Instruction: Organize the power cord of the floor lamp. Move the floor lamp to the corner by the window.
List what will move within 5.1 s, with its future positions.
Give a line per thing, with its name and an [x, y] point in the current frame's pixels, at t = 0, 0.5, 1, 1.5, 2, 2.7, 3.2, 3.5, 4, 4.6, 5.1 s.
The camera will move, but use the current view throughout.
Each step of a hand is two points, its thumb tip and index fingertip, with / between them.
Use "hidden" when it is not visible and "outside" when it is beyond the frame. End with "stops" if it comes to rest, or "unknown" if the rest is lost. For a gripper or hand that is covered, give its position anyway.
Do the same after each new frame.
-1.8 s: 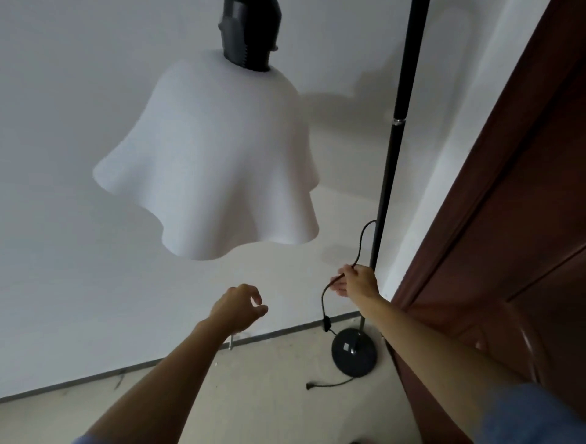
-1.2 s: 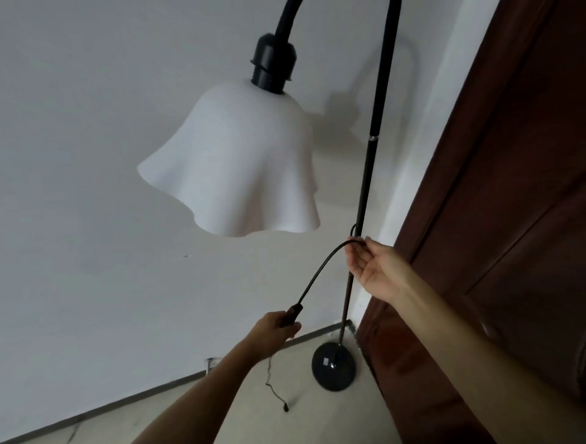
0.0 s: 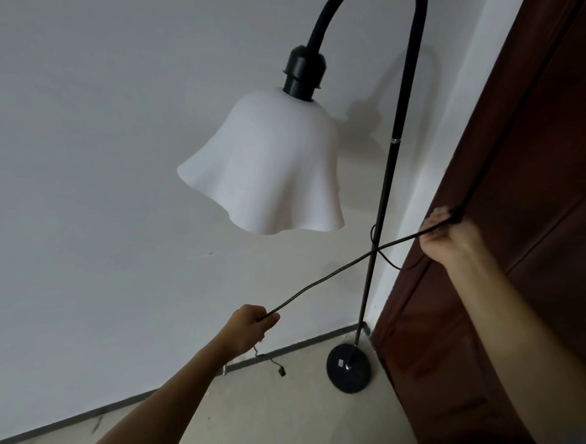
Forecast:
black floor lamp with white shade: [389, 176] [389, 176] [389, 176] [389, 176] [389, 176] [358, 178] [173, 204] outside outside hidden hidden
black power cord: [339, 270] [321, 300] [273, 314] [325, 270] [316, 304] [341, 335] [231, 383] outside outside outside hidden
left hand: [277, 314]/[260, 330] [261, 291]/[253, 315] [261, 295]/[253, 323] [236, 304]/[229, 327] [258, 293]/[243, 311] [281, 302]/[271, 317] [158, 398]/[155, 436] outside outside unknown
right hand: [442, 213]/[447, 211] [396, 312]/[393, 309] [279, 316]/[277, 321] [406, 282]/[398, 285] [382, 272]/[385, 277] [337, 187]/[362, 208] [162, 231]/[198, 239] outside/[3, 311] outside unknown

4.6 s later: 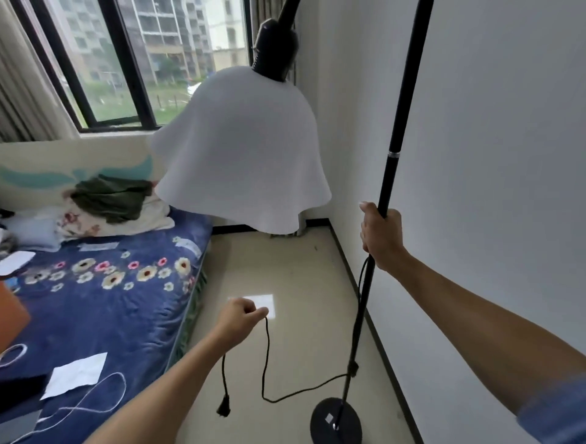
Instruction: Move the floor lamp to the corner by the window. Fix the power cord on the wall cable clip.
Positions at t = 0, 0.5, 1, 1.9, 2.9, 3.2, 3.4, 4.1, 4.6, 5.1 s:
black floor lamp with white shade: [385, 192] [351, 145] [336, 127] [325, 120] [312, 134] [307, 195] stops
black power cord: [288, 395] [270, 232] [282, 194] [289, 151] [295, 148] [299, 152] [303, 154] [306, 189] [320, 216] [326, 216]
left hand: [267, 309]/[251, 323] [259, 202]/[245, 203] [268, 164]/[260, 165] [281, 140]/[276, 139] [287, 141]/[287, 142] [294, 150]/[293, 150] [299, 156]/[298, 155] [319, 200]/[319, 200] [329, 223]/[330, 225] [328, 227]/[330, 229]
right hand: [360, 204]/[379, 229] [325, 143]/[333, 155] [315, 120]/[321, 126] [309, 106]/[312, 110] [301, 117]/[305, 120] [319, 142]/[321, 145] [325, 159]/[326, 162] [329, 215]/[329, 217] [333, 239]/[332, 241] [339, 231]/[338, 232]

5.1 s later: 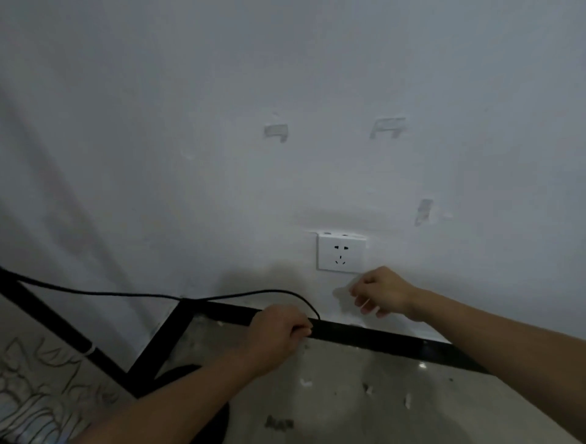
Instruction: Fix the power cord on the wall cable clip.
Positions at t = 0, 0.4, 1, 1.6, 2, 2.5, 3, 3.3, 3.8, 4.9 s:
black power cord: [238, 295] [233, 276] [226, 242] [247, 209] [248, 156] [256, 130] [256, 137] [278, 133] [273, 132] [289, 131]
left hand: [309, 322]/[312, 320] [300, 385]/[307, 370] [287, 299]/[282, 301] [232, 218]/[229, 220] [253, 153]/[255, 155] [250, 131]/[249, 141] [248, 140]/[249, 132] [288, 164]/[303, 149] [313, 161]/[323, 149] [357, 133]/[353, 140]
right hand: [352, 288]/[352, 298] [321, 282]/[320, 290] [308, 220]/[309, 236] [330, 193]/[330, 206] [288, 139]/[287, 150] [290, 119]/[293, 123] [326, 189]/[328, 190] [349, 198]/[347, 204] [368, 183]/[367, 188] [423, 114]/[423, 116]

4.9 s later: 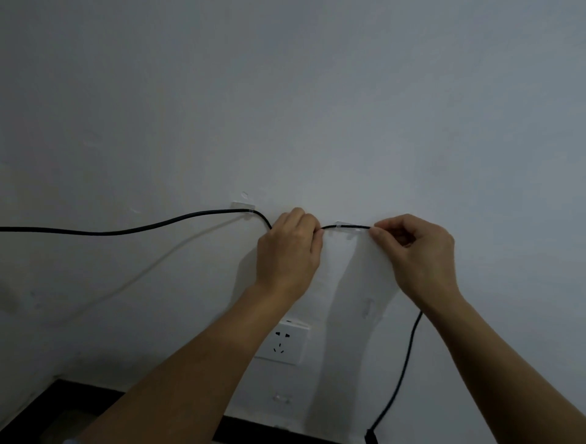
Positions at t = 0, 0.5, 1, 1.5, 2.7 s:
black power cord: [256, 212] [279, 219] [296, 219] stops
left hand: [319, 229]/[314, 234] [319, 276]/[318, 277] [365, 367]/[371, 382] [366, 365]/[374, 382] [326, 348]/[317, 363]
right hand: [374, 227]/[374, 229] [377, 263]/[379, 263] [366, 290]/[371, 294] [356, 292]/[362, 296] [368, 306]/[370, 325]

